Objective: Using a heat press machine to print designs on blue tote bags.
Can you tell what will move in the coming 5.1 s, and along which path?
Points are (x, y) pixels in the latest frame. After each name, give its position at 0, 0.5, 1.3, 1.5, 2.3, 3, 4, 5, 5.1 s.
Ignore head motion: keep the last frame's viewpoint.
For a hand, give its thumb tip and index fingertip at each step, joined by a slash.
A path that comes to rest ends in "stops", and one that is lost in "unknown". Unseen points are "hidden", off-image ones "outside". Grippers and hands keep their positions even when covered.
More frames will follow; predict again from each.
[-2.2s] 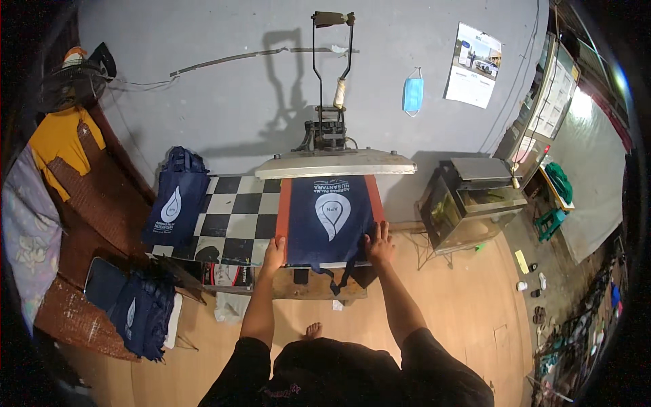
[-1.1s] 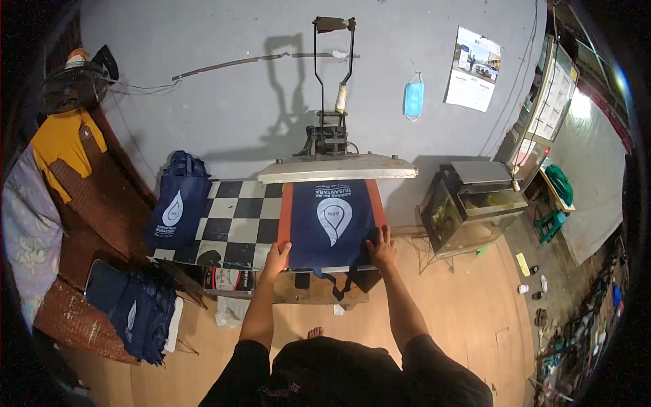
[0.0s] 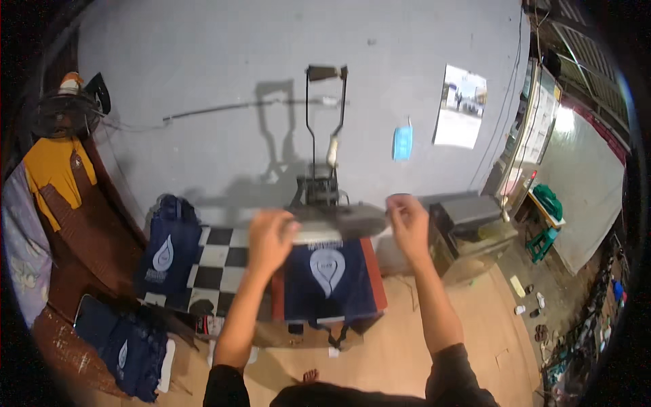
heat press upper platen with lever handle: (325, 219) (328, 214) (327, 227) (326, 234) (324, 263) stops
left hand: (295, 228)/(287, 220) (340, 209)/(329, 181) (340, 217)/(331, 185) (341, 223)/(332, 191) (290, 272)/(267, 265) (291, 285)/(268, 275) (313, 250)/(308, 251) stops
right hand: (393, 206)/(393, 204) (341, 112)/(339, 98) (327, 89)/(323, 75) (328, 94)/(324, 83) (324, 225)/(329, 217) (325, 275)/(329, 269) (325, 290)/(324, 288) stops

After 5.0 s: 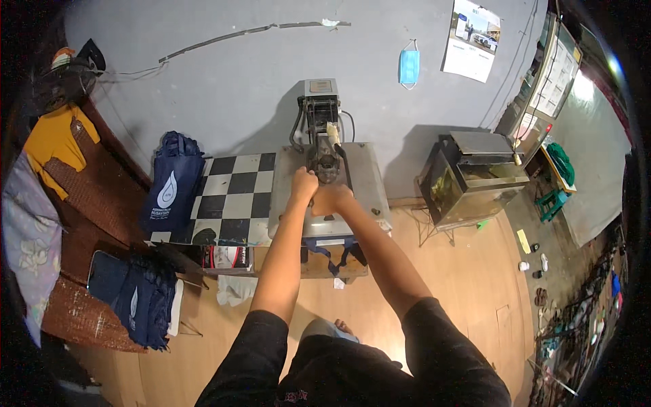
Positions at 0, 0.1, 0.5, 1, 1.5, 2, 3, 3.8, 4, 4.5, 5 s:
left hand: (311, 170)/(306, 171) (311, 170)/(306, 171) (301, 166)/(304, 175) (295, 205)/(272, 198) stops

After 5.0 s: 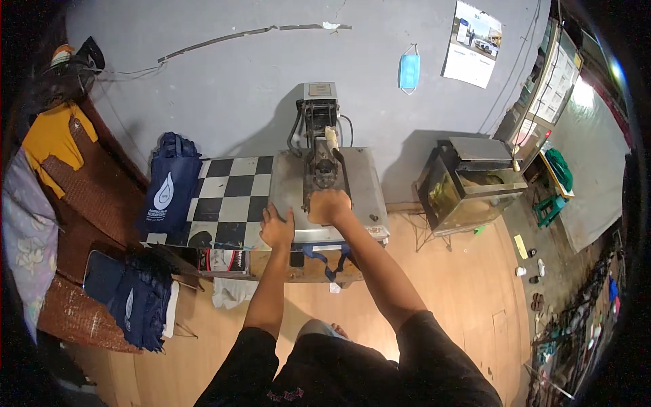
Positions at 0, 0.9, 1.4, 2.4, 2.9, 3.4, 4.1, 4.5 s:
left hand: (291, 211)/(269, 204) (280, 209)/(275, 211) (263, 248)/(269, 247) (266, 242)/(271, 245) (267, 240)/(274, 242) (266, 241)/(271, 242) (281, 207)/(266, 208) (274, 209)/(267, 212)

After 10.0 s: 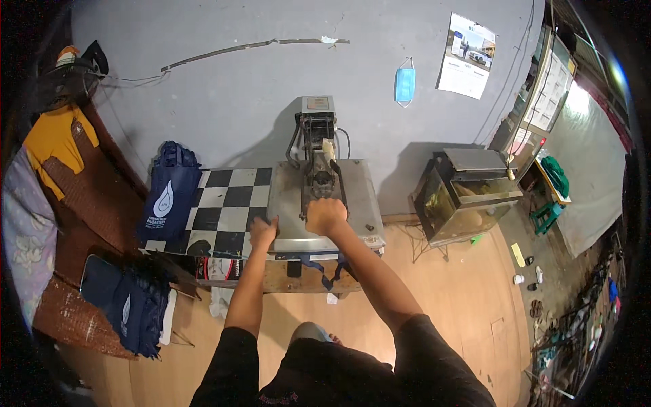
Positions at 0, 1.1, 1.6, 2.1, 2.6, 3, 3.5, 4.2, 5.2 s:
navy tote bag with white droplet logo: (321, 258) (321, 258) (321, 258) (321, 258) (321, 258) (321, 258) (321, 214) (293, 248) (208, 262)
heat press upper platen with lever handle: (323, 197) (321, 183) (318, 170) (321, 159) (321, 155) (323, 158) (323, 150) stops
left hand: (279, 219)/(261, 216) (329, 170)/(307, 144) (332, 160)/(307, 135) (332, 148)/(308, 129) (333, 143)/(312, 129) (331, 117)/(328, 112) (310, 257)/(309, 236) (238, 274)/(242, 267) (171, 274)/(166, 269)
right hand: (314, 219)/(317, 217) (314, 69)/(317, 66) (315, 35)/(318, 35) (319, 24)/(317, 11) (319, 27)/(316, 6) (324, 110)/(320, 86) (336, 270)/(332, 258) (323, 277)/(321, 277) (200, 253)/(201, 252)

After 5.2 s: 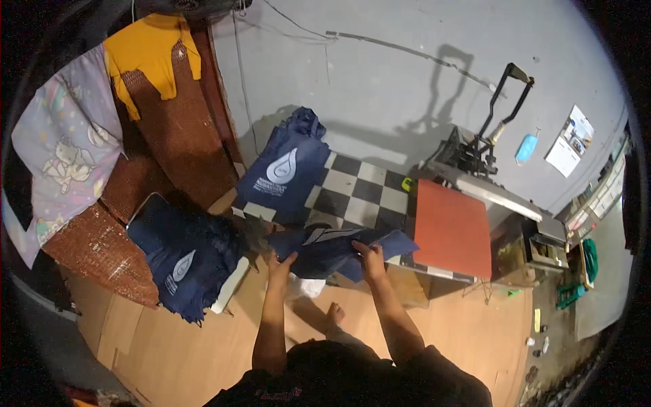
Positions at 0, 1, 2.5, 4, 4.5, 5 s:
navy tote bag with white droplet logo: (334, 249) (325, 169) (285, 179) (284, 174) stops
left hand: (293, 254)/(284, 245) (340, 154)/(338, 151) (265, 166)/(261, 162) (214, 279)/(212, 277) (192, 312)/(187, 311) (189, 307)/(188, 305)
right hand: (355, 243)/(354, 243) (349, 198)/(356, 176) (315, 181)/(322, 184) (242, 248)/(241, 242) (211, 283)/(212, 280) (215, 309)/(217, 305)

